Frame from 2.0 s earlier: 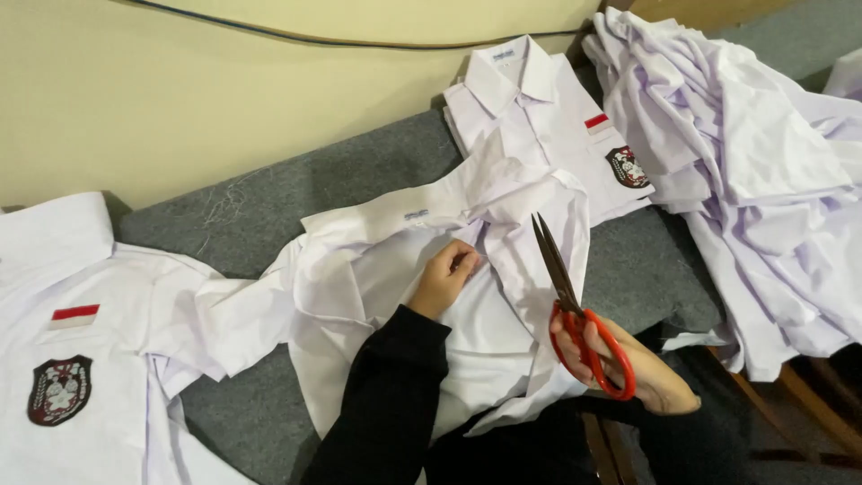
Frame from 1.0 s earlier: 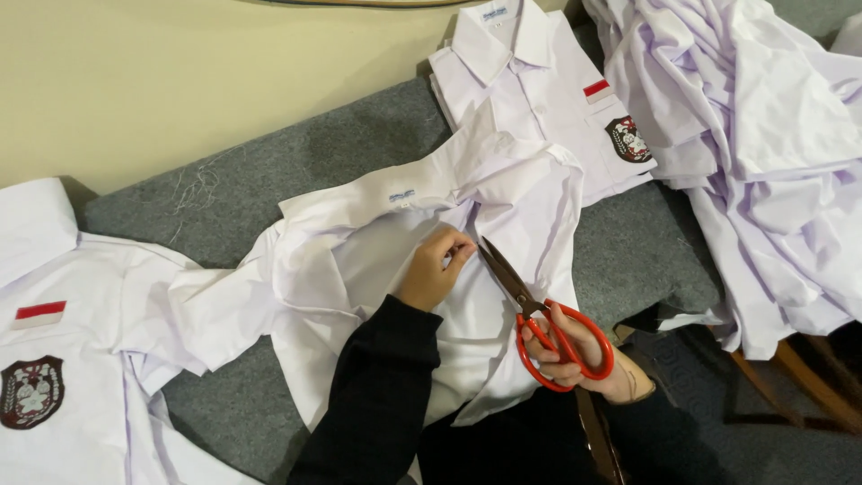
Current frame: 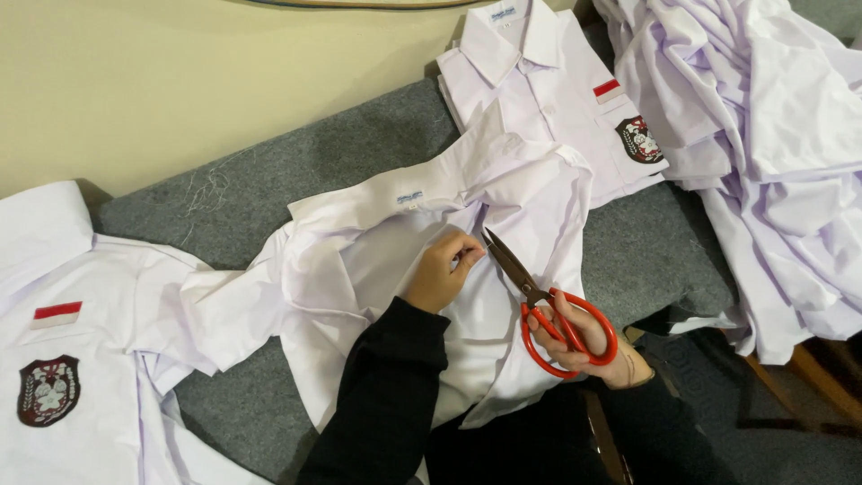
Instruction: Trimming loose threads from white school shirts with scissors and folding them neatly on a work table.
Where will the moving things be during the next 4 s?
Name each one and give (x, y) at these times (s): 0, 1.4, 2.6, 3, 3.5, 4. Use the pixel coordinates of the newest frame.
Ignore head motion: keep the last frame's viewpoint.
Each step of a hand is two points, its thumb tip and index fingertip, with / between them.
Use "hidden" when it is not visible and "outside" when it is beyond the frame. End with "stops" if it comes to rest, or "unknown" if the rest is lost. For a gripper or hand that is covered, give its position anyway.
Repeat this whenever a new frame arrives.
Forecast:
red-handled scissors: (536, 296) (531, 291) (540, 333) (535, 317) (509, 304) (289, 278)
white school shirt: (428, 276) (430, 279) (455, 274) (455, 274) (455, 274) (466, 272)
left hand: (484, 250)/(482, 251) (485, 251)/(483, 252) (293, 217)/(295, 211) (143, 181)/(163, 171) (184, 194)/(151, 167) (379, 312)/(369, 302)
right hand: (560, 288)/(530, 324) (564, 279)/(527, 320) (555, 332)/(533, 359) (553, 325)/(537, 329) (522, 309)/(512, 325) (287, 309)/(323, 310)

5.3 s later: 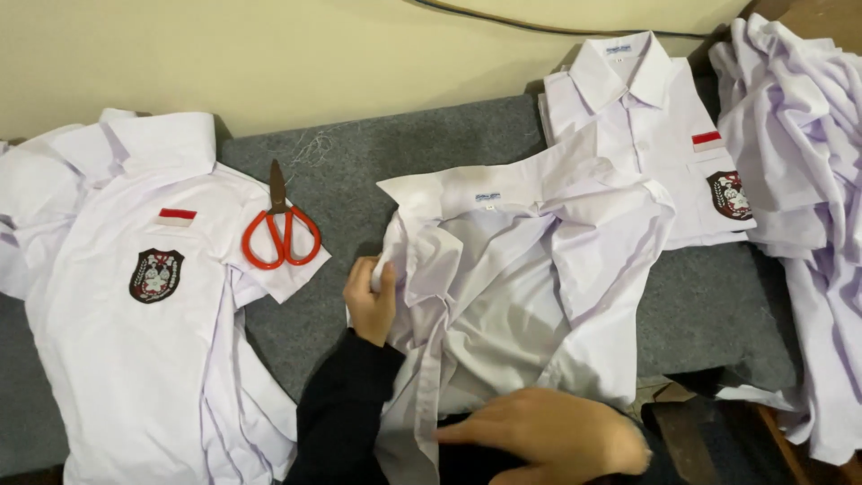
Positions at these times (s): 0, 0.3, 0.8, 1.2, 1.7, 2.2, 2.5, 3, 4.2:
white school shirt: (498, 290) (481, 285) (478, 285) (479, 287) (486, 306) (487, 304) (494, 310) (462, 304) (476, 292)
left hand: (388, 265)/(388, 271) (324, 204)/(320, 225) (409, 342)/(378, 355) (359, 376)/(356, 375) (252, 385)/(268, 362) (252, 458)/(272, 431) (259, 417)/(280, 382) (348, 395)/(344, 350) (320, 228)/(302, 211)
right hand: outside/(433, 437) (618, 367)/(612, 382) (570, 346)/(595, 353) (650, 349)/(645, 332) (764, 346)/(747, 349) unknown

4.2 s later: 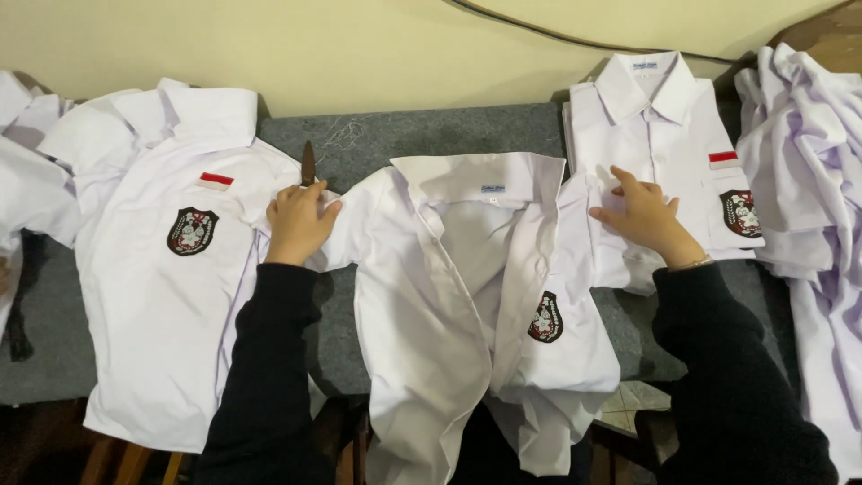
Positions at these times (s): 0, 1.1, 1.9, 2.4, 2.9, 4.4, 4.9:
left hand: (338, 204)/(323, 187) (315, 223)/(312, 200) (300, 223)/(279, 189) (355, 382)/(338, 381) (388, 404)/(382, 388) unknown
right hand: (591, 209)/(616, 170) (547, 283)/(554, 265) (497, 458)/(473, 438) (388, 208)/(408, 182) (401, 175)/(414, 162) (503, 121)/(488, 138) (509, 123)/(492, 135)

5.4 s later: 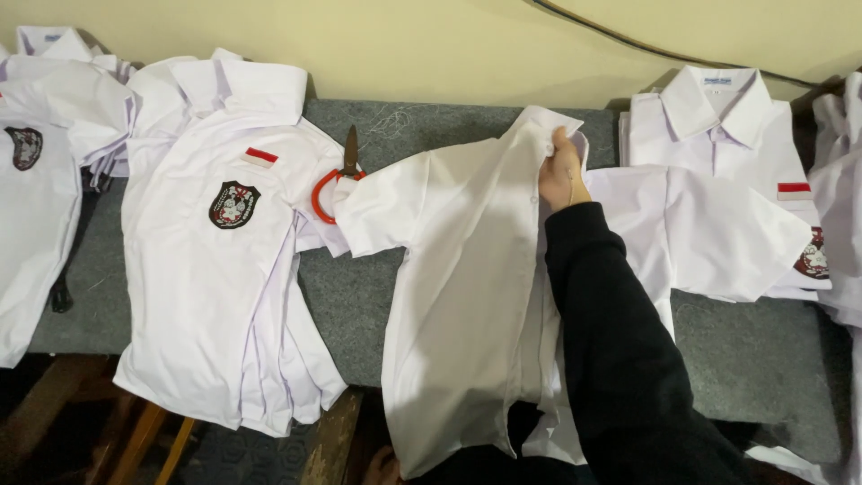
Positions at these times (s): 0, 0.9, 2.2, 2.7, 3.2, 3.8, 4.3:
left hand: (400, 448)/(392, 448) (333, 206)/(348, 181) (511, 158)/(474, 139) (430, 155)/(432, 161) (462, 167)/(444, 142) (440, 169)/(436, 153) (435, 166)/(426, 156)
right hand: (561, 125)/(529, 124) (541, 176)/(541, 173) (572, 177)/(602, 160) (632, 178)/(663, 172) (597, 192)/(614, 163) (613, 198)/(625, 177) (620, 187)/(629, 185)

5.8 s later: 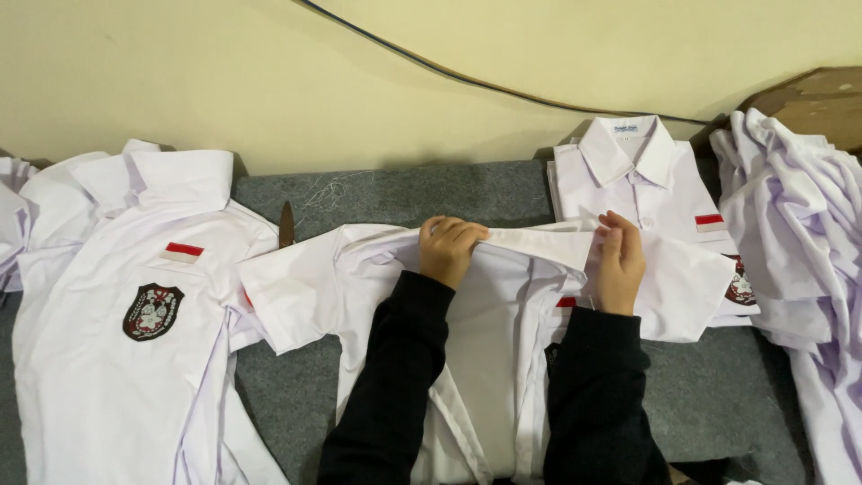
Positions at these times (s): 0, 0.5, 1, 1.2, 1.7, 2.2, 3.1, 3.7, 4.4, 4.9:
left hand: (482, 227)/(481, 236) (483, 225)/(476, 232) (480, 228)/(470, 226) (481, 227)/(474, 230) (443, 236)/(440, 235) (385, 254)/(380, 239) (441, 244)/(436, 239) (448, 249)/(447, 248) (379, 270)/(372, 267) (340, 262)/(339, 262)
right hand: (618, 228)/(611, 213) (527, 254)/(528, 246) (541, 250)/(566, 253) (507, 247)/(532, 219) (496, 235)/(501, 235) (501, 233)/(506, 233) (504, 237)/(504, 236) (471, 247)/(471, 246) (474, 245)/(485, 249) (523, 256)/(531, 250)

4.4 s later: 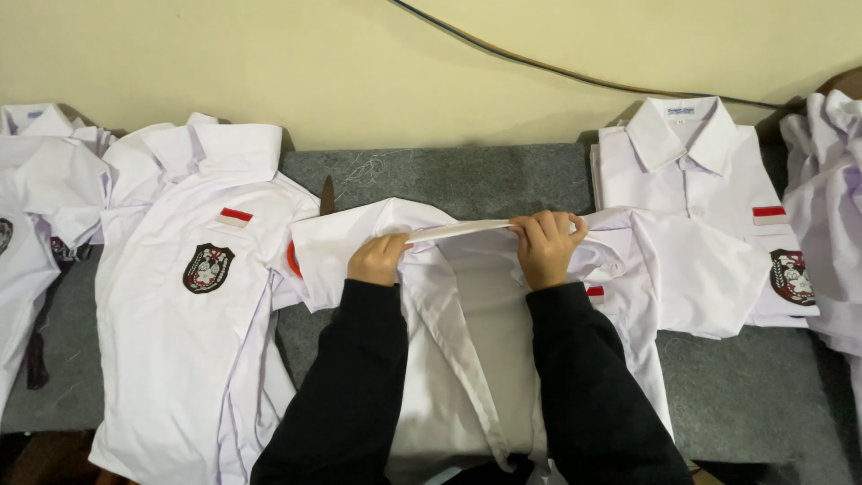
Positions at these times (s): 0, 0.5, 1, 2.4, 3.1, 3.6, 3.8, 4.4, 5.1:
white school shirt: (496, 327) (493, 328) (491, 331) (504, 322) (504, 321) (512, 323) (503, 322) (493, 317) (527, 320)
left hand: (412, 240)/(405, 237) (375, 232)/(374, 231) (377, 221)/(373, 225) (549, 245)/(544, 236) (539, 236)/(532, 235) (547, 240)/(537, 238) (548, 238)/(538, 237) (542, 224)/(530, 224) (551, 231)/(540, 231)
right hand: (507, 220)/(518, 226) (556, 235)/(565, 229) (569, 223)/(577, 223) (576, 212)/(583, 225) (570, 219)/(580, 222) (376, 234)/(372, 218) (326, 238)/(322, 206) (378, 283)/(363, 283) (316, 241)/(350, 238)

